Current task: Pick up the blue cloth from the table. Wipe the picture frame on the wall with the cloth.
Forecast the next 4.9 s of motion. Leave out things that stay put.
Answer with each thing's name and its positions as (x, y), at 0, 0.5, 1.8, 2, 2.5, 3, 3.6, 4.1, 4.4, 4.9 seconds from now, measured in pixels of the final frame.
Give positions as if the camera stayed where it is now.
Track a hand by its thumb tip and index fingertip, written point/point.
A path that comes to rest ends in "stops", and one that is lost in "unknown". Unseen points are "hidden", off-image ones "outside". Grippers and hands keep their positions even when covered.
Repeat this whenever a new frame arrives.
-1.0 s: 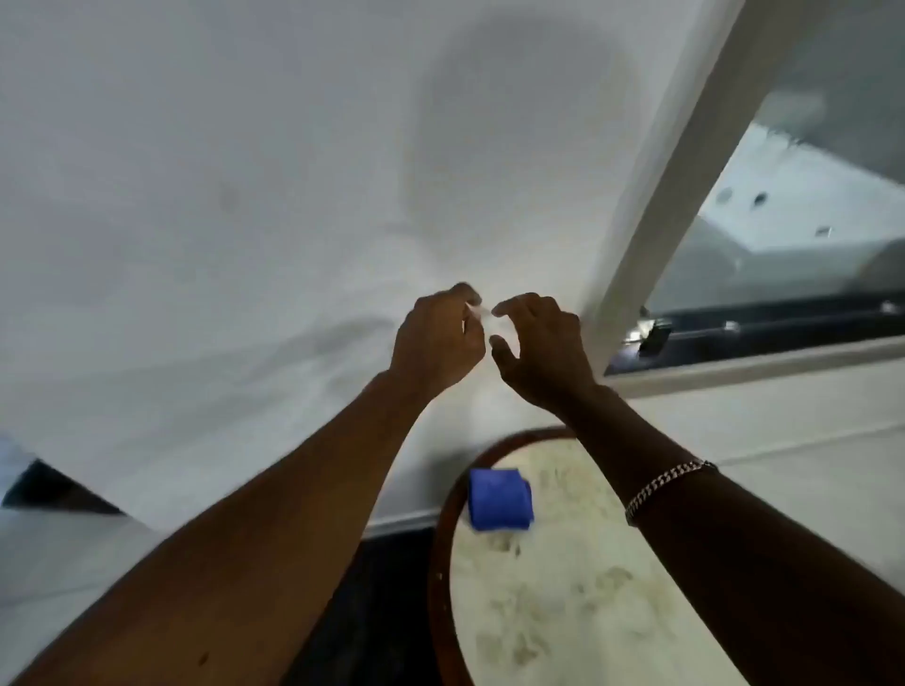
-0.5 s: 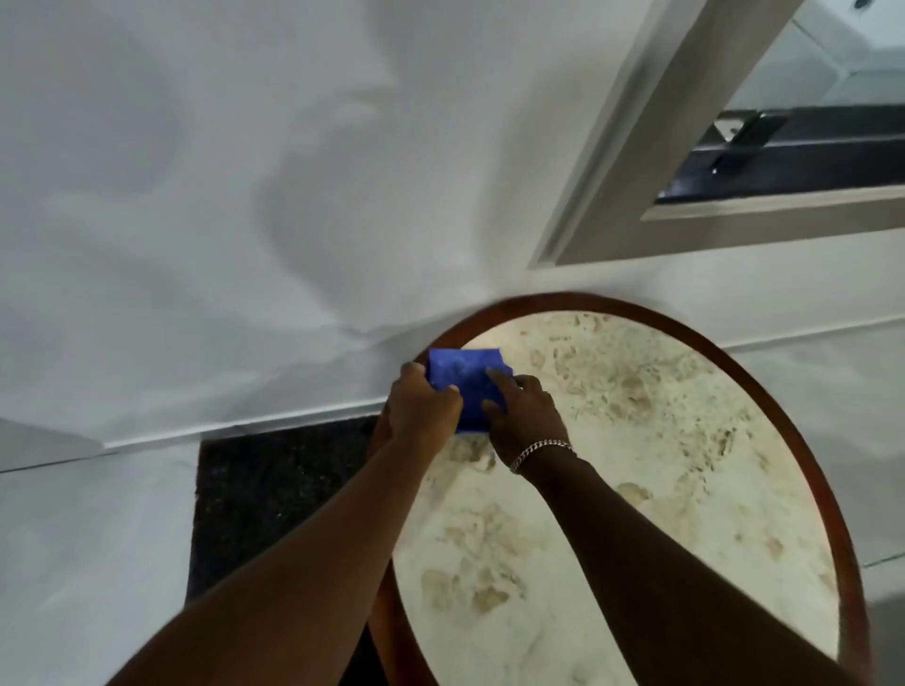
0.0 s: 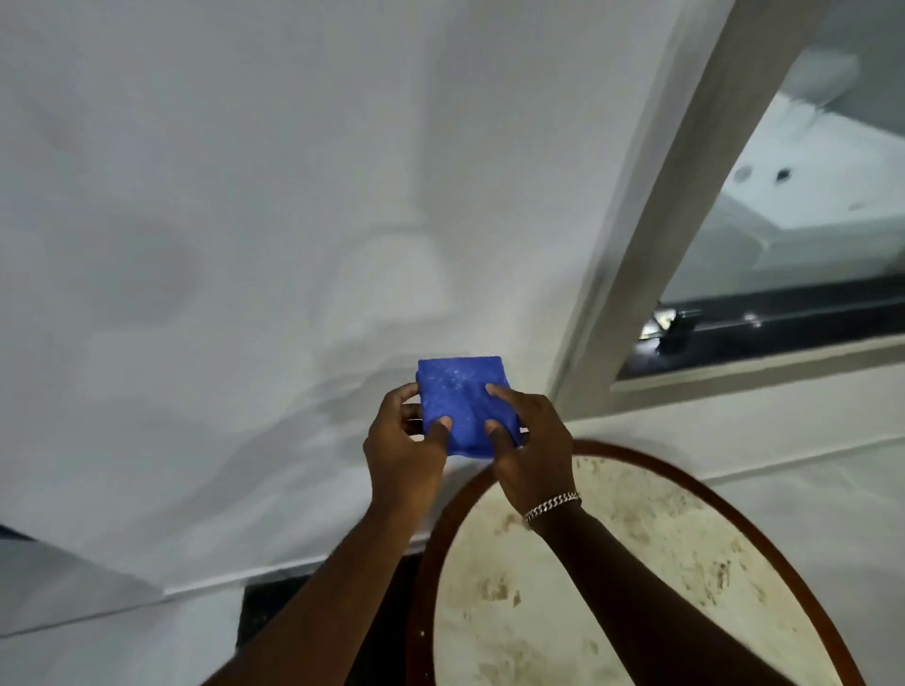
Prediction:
right hand: (495, 427)/(493, 395) outside unknown

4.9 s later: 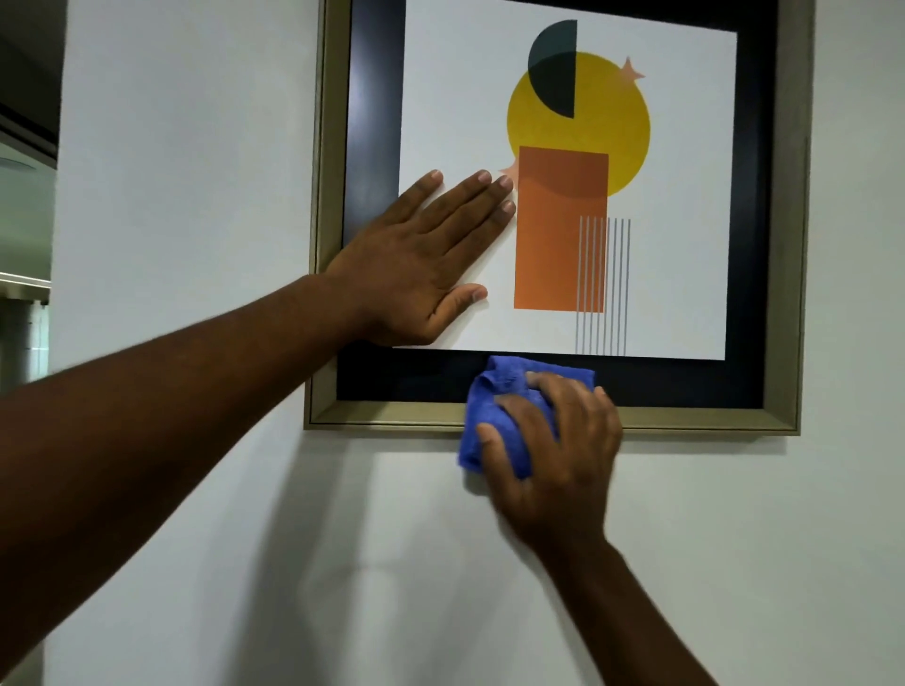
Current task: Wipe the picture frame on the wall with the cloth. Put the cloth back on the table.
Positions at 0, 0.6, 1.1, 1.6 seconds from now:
blue cloth: (523, 412) (606, 423) (736, 518) outside
left hand: (483, 286)/(500, 197) (581, 449)/(543, 370) (673, 554)/(676, 524) outside
right hand: (499, 422)/(516, 399) (619, 438)/(609, 383) (742, 552)/(796, 479) outside

